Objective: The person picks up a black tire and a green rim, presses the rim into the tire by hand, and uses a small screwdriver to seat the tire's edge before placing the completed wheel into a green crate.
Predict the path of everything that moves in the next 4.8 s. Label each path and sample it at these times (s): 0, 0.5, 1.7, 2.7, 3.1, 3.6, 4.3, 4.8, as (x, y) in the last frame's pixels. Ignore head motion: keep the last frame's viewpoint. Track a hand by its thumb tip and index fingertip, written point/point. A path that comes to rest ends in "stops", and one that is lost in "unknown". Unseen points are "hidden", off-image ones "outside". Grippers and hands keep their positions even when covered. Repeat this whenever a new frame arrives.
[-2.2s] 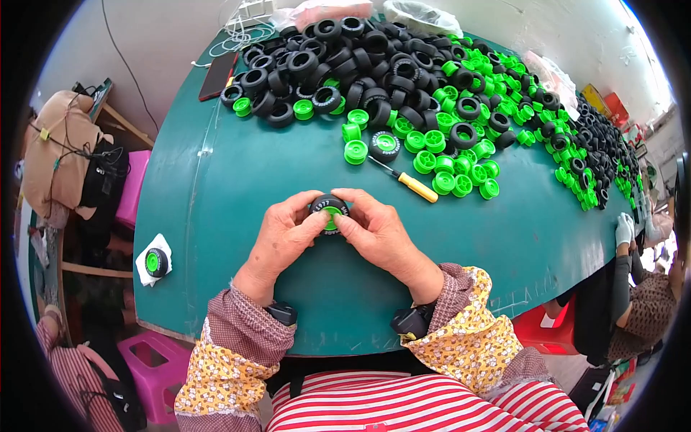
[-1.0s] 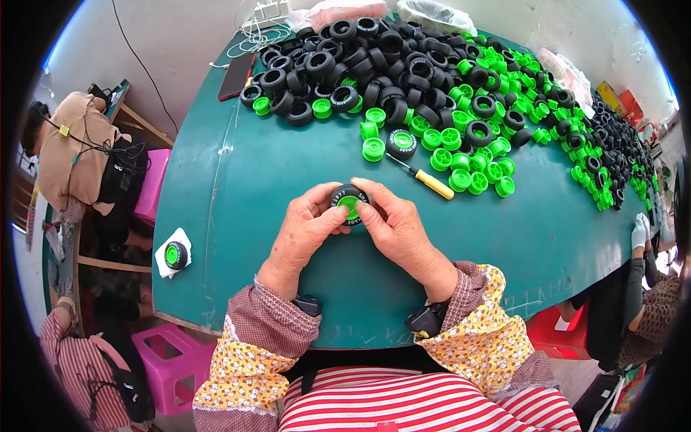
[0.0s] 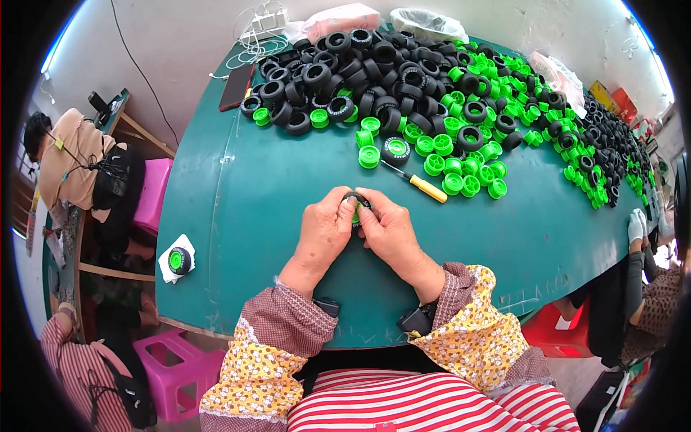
black toy tire with green rim: (356, 210) (334, 210) (334, 207) (334, 209) (335, 216) (365, 225) (346, 199) (343, 189)
left hand: (353, 197)/(354, 194) (309, 179)/(339, 185) (337, 198)/(339, 189) (338, 192)/(342, 187) (345, 204)/(343, 199) (351, 251)/(344, 204) (361, 221)/(342, 180) (355, 210)/(344, 163)
right hand: (359, 207)/(357, 191) (343, 207)/(335, 187) (345, 202)/(347, 204) (334, 224)/(338, 184) (333, 232)/(340, 205) (377, 244)/(374, 205) (359, 217)/(358, 183) (354, 193)/(355, 164)

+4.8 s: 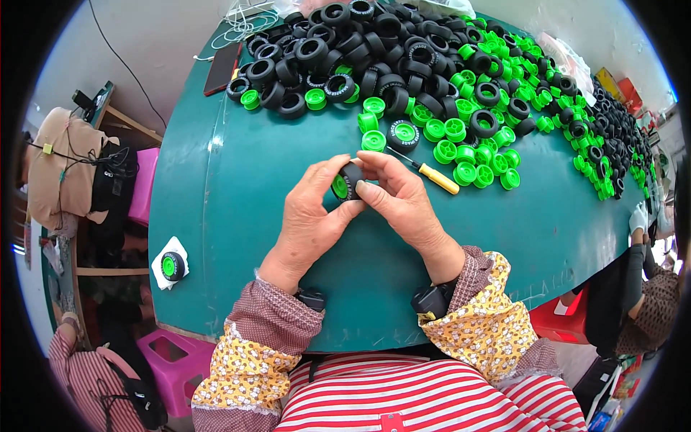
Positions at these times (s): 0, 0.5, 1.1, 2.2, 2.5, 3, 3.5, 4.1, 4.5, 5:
black toy tire with green rim: (347, 181) (339, 203) (342, 209) (341, 213) (341, 211) (346, 215) (341, 217) (334, 200) (345, 203) (342, 209)
left hand: (359, 204)/(347, 153) (302, 172)/(343, 177) (321, 175)/(342, 179) (315, 172)/(347, 181) (320, 170)/(349, 181) (325, 178)/(351, 179) (323, 175)/(354, 186) (310, 171)/(343, 180) (321, 169)/(349, 182) (327, 175)/(346, 176)
right hand: (359, 187)/(359, 153) (340, 227)/(345, 174) (343, 231)/(343, 182) (333, 238)/(339, 183) (334, 239)/(343, 186) (341, 243)/(341, 189) (340, 245)/(336, 193) (340, 226)/(343, 175) (343, 230)/(347, 177) (337, 233)/(340, 180)

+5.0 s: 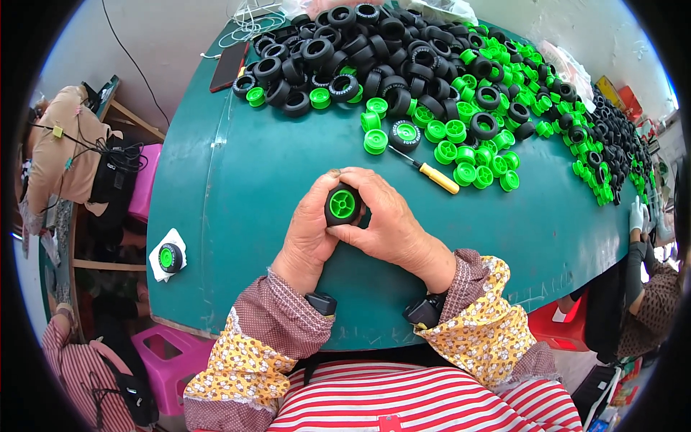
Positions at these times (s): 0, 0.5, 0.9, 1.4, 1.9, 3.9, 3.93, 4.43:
black toy tire with green rim: (342, 205) (354, 194) (351, 200) (349, 211) (352, 213) (363, 207) (362, 208) (358, 196)
left hand: (328, 171)/(347, 173) (342, 175)/(363, 180) (348, 182)/(359, 184) (359, 196)/(370, 192) (365, 198)/(372, 193) (355, 229)/(352, 189) (355, 229)/(352, 189) (358, 200)/(357, 175)
right hand: (337, 229)/(341, 175) (343, 219)/(356, 174) (341, 223)/(351, 173) (340, 230)/(350, 179) (338, 231)/(343, 186) (370, 232)/(368, 189) (370, 231)/(369, 189) (362, 219)/(368, 173)

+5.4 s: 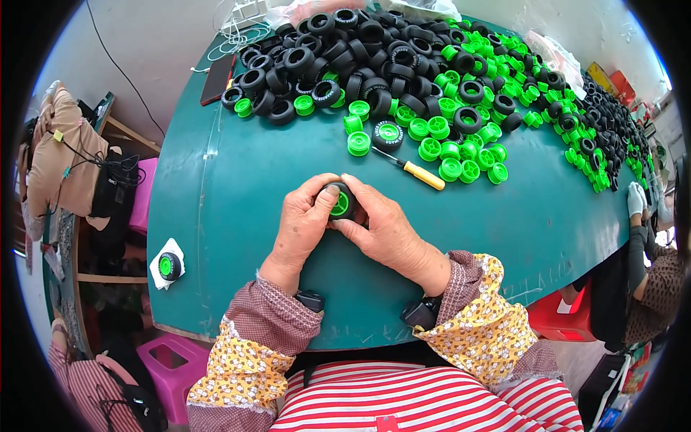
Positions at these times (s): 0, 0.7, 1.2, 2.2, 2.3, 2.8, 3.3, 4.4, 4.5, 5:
left hand: (336, 187)/(342, 180) (347, 198)/(349, 193) (336, 194)/(346, 185) (348, 233)/(343, 182) (350, 223)/(342, 174) (348, 225)/(353, 187) (351, 226)/(354, 195) (318, 183)/(341, 185) (320, 182)/(342, 184) (329, 185)/(346, 187)
right hand: (340, 224)/(345, 179) (337, 235)/(339, 189) (339, 227)/(347, 186) (356, 210)/(360, 194) (349, 204)/(356, 192) (348, 215)/(365, 209) (349, 216)/(366, 211) (337, 229)/(358, 218) (338, 228)/(360, 217) (346, 212)/(354, 222)

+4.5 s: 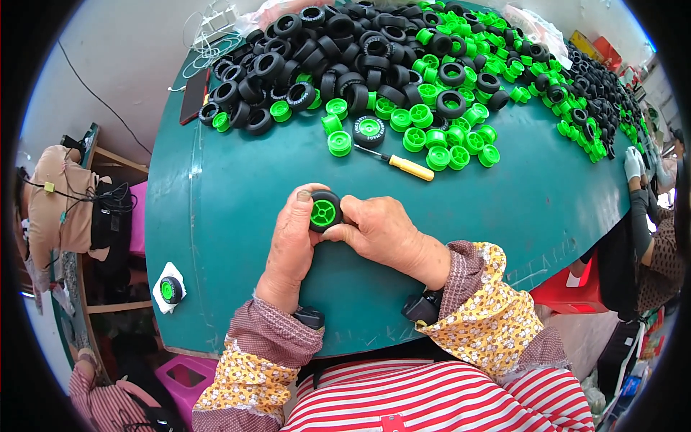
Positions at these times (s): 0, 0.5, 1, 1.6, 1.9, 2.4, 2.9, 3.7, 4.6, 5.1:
black toy tire with green rim: (324, 212) (329, 212) (328, 212) (326, 215) (324, 217) (324, 221) (321, 218) (320, 208) (324, 205) (324, 195)
left hand: (302, 190)/(325, 188) (310, 192)/(329, 191) (317, 195)/(329, 189) (310, 189)/(330, 194) (301, 189)/(335, 199) (300, 188)/(333, 204) (290, 191)/(318, 193) (295, 182)/(332, 194) (298, 184)/(323, 187) (291, 179)/(324, 182)
right hand: (326, 234)/(348, 219) (332, 217)/(342, 225) (337, 215)/(346, 223) (334, 215)/(346, 221) (333, 216)/(351, 218) (342, 202)/(349, 227) (337, 196)/(314, 199) (329, 218)/(326, 183) (334, 198)/(323, 189) (339, 201)/(333, 175)

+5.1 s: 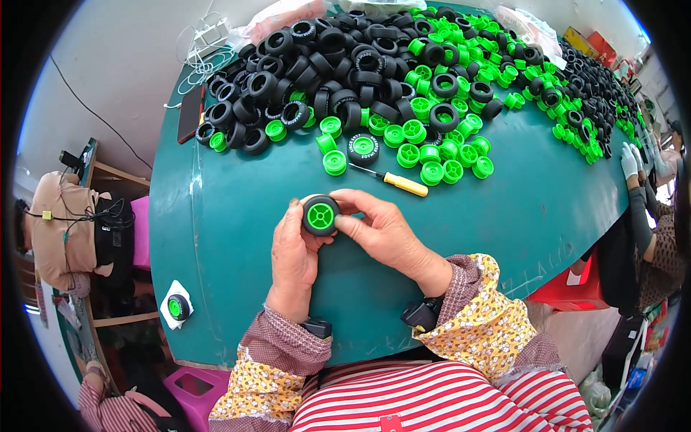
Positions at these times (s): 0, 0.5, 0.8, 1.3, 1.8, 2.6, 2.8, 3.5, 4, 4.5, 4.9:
black toy tire with green rim: (321, 215) (332, 218) (337, 220) (327, 216) (323, 217) (336, 222) (343, 221) (327, 230) (325, 231) (324, 238) (330, 240)
left hand: (288, 201)/(320, 201) (341, 223)/(331, 193) (349, 226)/(338, 197) (337, 218)/(330, 196) (335, 219)/(326, 197) (356, 243)/(332, 199) (354, 242)/(335, 201) (297, 206)/(334, 208) (290, 202)/(332, 211) (299, 203)/(336, 223) (307, 206)/(341, 225)
right hand: (336, 222)/(329, 196) (345, 208)/(332, 204) (353, 200)/(334, 208) (342, 213)/(334, 197) (345, 214)/(340, 198) (348, 210)/(330, 198) (349, 212)/(338, 198) (342, 234)/(340, 222) (338, 242)/(341, 237) (340, 246)/(334, 238) (335, 245)/(341, 241)

